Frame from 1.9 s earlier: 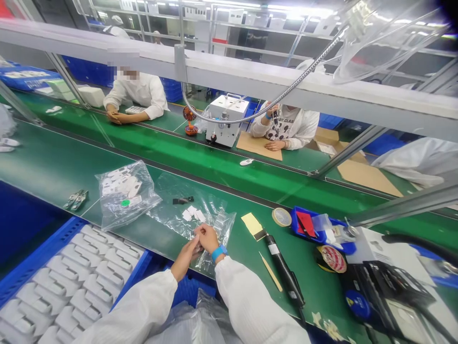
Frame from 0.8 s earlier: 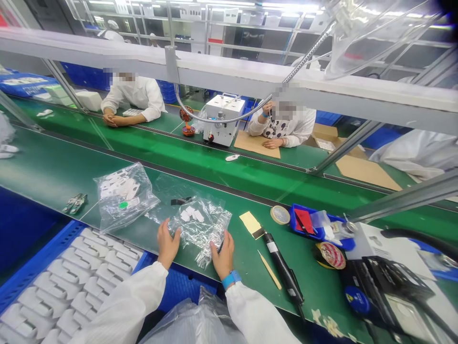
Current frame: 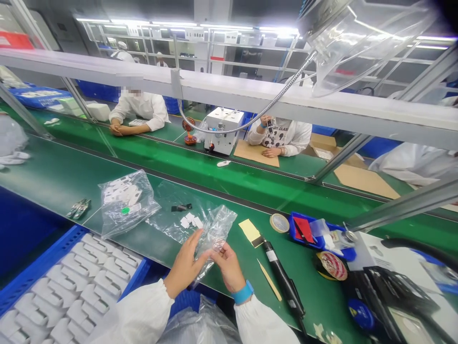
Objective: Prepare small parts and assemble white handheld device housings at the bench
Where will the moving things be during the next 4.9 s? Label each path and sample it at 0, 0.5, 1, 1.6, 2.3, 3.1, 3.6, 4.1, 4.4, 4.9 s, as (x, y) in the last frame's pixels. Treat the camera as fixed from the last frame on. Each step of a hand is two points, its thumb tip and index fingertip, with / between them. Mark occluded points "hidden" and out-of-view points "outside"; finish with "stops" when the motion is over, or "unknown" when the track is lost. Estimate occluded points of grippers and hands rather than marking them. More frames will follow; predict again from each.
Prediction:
empty clear plastic bag: (213, 237) (203, 250) (208, 234) (185, 266) (151, 245) hidden hidden hidden hidden hidden
left hand: (209, 250)/(205, 230) (196, 237)/(206, 236) (211, 277)/(206, 247) (180, 294)/(177, 278) (117, 220)/(117, 218) (115, 217)/(123, 214) (121, 218)/(122, 209) (188, 226)/(186, 219) (190, 228)/(189, 223) (179, 214)/(176, 208)
right hand: (210, 250)/(210, 239) (238, 231)/(228, 228) (210, 231)/(203, 228) (192, 251)/(194, 244) (167, 239)/(172, 238) unknown

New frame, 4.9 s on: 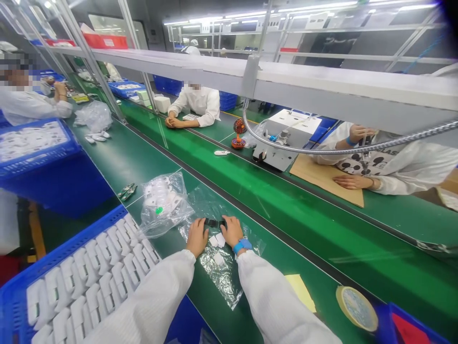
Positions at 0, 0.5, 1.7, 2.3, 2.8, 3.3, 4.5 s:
bunch of small white plastic pieces: (218, 245) (218, 245) (218, 245) (218, 245) (225, 249) (228, 247) (219, 249)
left hand: (209, 229)/(208, 220) (209, 221)/(207, 216) (213, 241)/(216, 230) (213, 245)/(215, 234) (217, 253)/(217, 239) (225, 253)/(223, 245) (207, 252)/(205, 243)
right hand: (221, 224)/(222, 218) (214, 223)/(216, 219) (219, 214)/(221, 211) (225, 221)/(227, 221) (235, 242)/(237, 237) (233, 247)/(235, 244) (233, 247)/(235, 246)

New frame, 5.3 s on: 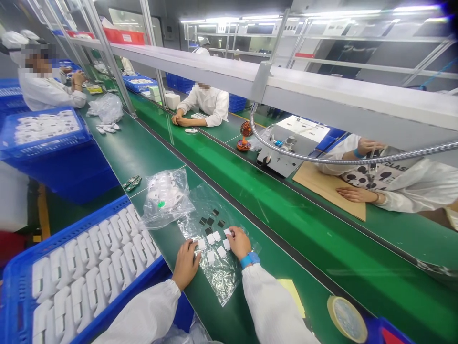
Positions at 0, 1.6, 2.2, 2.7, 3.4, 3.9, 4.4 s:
flat clear plastic sheet: (216, 244) (216, 241) (217, 243) (216, 244) (223, 250) stops
left hand: (200, 253)/(199, 244) (188, 200)/(186, 197) unknown
right hand: (226, 233)/(228, 231) (223, 244)/(224, 241) (228, 240)/(230, 236) (235, 243)/(236, 240) (238, 238)/(236, 237) (226, 211)/(224, 210) (233, 225)/(232, 226)

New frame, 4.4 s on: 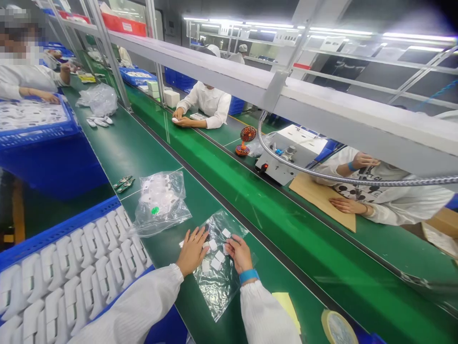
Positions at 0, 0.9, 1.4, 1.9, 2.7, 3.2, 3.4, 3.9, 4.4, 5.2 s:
left hand: (208, 246)/(210, 233) (223, 265)/(220, 245) (202, 234)/(202, 230) (197, 229)/(197, 224) (200, 228)/(201, 222) (198, 224)/(199, 219) (197, 220)/(198, 215) (201, 230)/(202, 224) (209, 242)/(214, 234) (220, 281)/(219, 254)
right hand: (231, 235)/(229, 234) (227, 239)/(225, 239) (210, 233)/(211, 232) unknown

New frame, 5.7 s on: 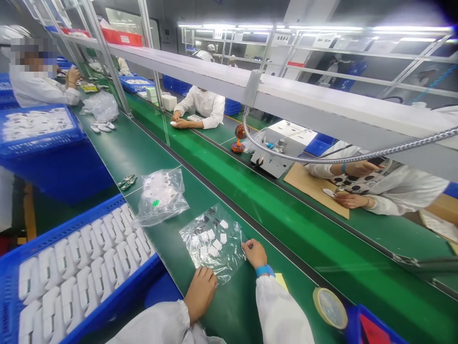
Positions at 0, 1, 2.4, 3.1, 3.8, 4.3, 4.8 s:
flat clear plastic sheet: (213, 246) (208, 236) (194, 270) (171, 243) (169, 218) hidden hidden
bag of white parts with green sticker: (161, 195) (161, 195) (161, 198) (157, 197) (164, 206) (172, 207) (171, 184)
bunch of small white plastic pieces: (213, 243) (207, 241) (189, 282) (165, 247) hidden hidden hidden
left hand: (218, 286)/(219, 287) (207, 250)/(204, 235) (151, 219)/(148, 212) (144, 215)/(150, 209) (148, 242)/(153, 231) (124, 331)/(130, 321) outside
right hand: (245, 241)/(246, 240) (215, 229)/(221, 220) (189, 255)/(186, 251) (160, 222)/(162, 222) (164, 221)/(170, 213) (164, 220)/(169, 219) (171, 203)/(177, 198)

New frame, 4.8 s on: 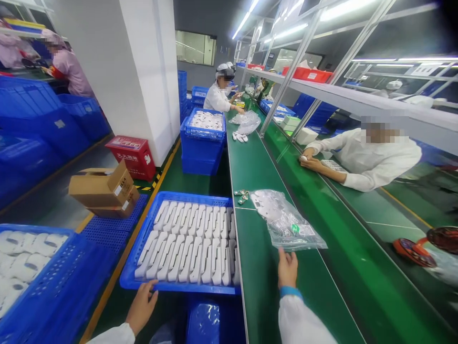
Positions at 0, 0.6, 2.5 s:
left hand: (156, 288)/(159, 281) (207, 257)/(206, 250) (214, 285)/(212, 278)
right hand: (283, 247)/(288, 246) (258, 283)/(264, 276) unknown

